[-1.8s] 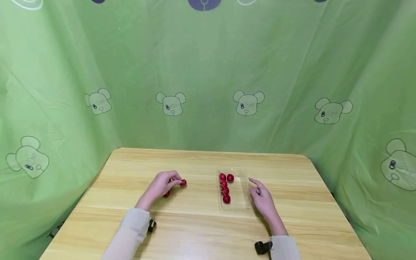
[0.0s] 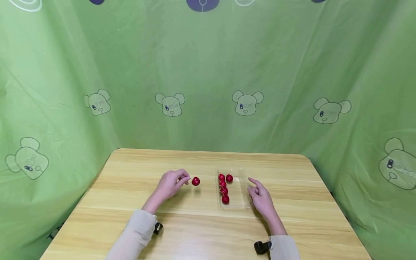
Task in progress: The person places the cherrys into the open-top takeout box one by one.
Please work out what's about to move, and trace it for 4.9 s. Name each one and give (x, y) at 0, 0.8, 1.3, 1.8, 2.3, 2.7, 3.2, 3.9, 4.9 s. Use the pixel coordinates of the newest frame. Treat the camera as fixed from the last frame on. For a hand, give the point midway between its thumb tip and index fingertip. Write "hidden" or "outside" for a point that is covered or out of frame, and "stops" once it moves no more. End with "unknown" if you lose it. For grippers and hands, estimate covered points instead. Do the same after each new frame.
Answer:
red cherry with stem: (196, 181) (210, 178) (218, 177) (225, 177) (230, 178) (229, 178) (229, 182) stops
left hand: (200, 178) (214, 175) (222, 173) (229, 174) (234, 174) (235, 176) (235, 177) (235, 178) (232, 172)

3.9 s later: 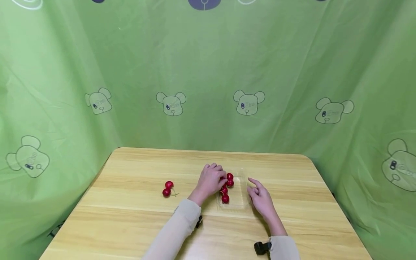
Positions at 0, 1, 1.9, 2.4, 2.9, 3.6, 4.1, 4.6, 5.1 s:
red cherry with stem: (169, 185) (169, 185) (169, 185) (169, 185) (171, 184) (174, 182) (182, 181) (187, 181) (189, 180)
left hand: (236, 178) (232, 172) (191, 174) (186, 186) (186, 192) (188, 188) (188, 184) (189, 181) (191, 180)

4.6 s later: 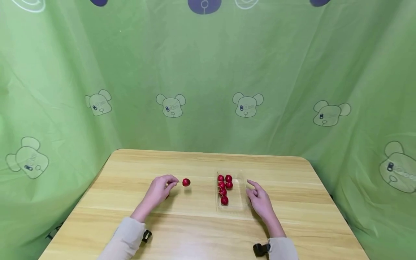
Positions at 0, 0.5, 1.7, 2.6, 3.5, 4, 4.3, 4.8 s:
red cherry with stem: (186, 182) (188, 182) (194, 183) (211, 182) (229, 185) (229, 188) (230, 189) (231, 191)
left hand: (188, 182) (190, 182) (196, 182) (213, 180) (232, 182) (234, 185) stops

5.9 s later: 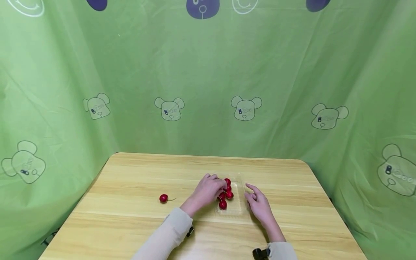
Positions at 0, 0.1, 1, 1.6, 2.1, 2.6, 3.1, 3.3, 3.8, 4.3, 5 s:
red cherry with stem: (164, 198) (164, 198) (164, 198) (164, 198) hidden hidden hidden hidden (175, 198) stops
left hand: (235, 189) (234, 188) (231, 187) (207, 187) (189, 191) (185, 194) (186, 192) (187, 191) (190, 189) (191, 191) (184, 194)

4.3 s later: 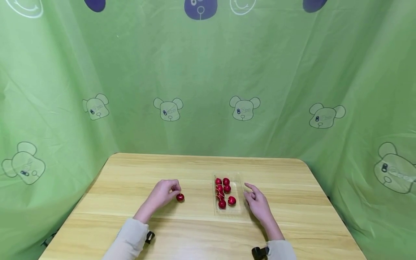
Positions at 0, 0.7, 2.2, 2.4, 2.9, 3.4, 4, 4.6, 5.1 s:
red cherry with stem: (180, 197) (177, 197) (191, 184) (194, 189) (201, 190) (209, 190) (221, 189) (228, 190) (226, 192)
left hand: (191, 191) (183, 193) (195, 186) (198, 187) (205, 187) (212, 186) (225, 186) (231, 186) (232, 188)

